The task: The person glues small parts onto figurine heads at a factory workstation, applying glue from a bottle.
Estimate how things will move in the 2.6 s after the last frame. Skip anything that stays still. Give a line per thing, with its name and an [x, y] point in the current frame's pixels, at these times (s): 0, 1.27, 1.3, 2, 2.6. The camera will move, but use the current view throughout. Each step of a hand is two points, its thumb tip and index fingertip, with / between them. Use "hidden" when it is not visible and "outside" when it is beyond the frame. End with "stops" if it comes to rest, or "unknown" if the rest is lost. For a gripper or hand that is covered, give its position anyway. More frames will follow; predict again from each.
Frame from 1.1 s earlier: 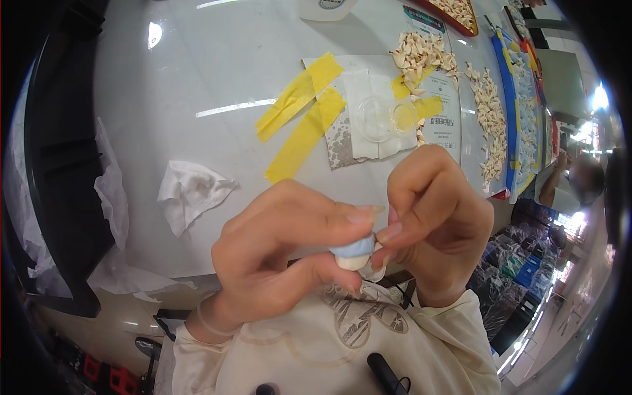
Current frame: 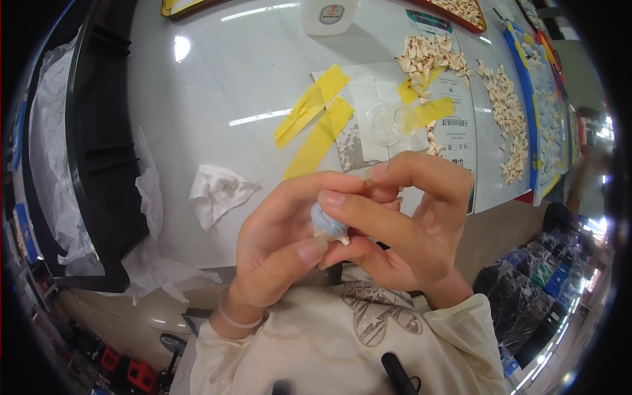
left hand: [319, 258]/[352, 178] [72, 197]/[69, 190] [88, 197]/[80, 195] [104, 249]/[96, 226] [101, 244]/[92, 215]
right hand: [322, 249]/[334, 201] [549, 144]/[553, 131] [549, 144]/[552, 131] [536, 125]/[537, 108] unknown

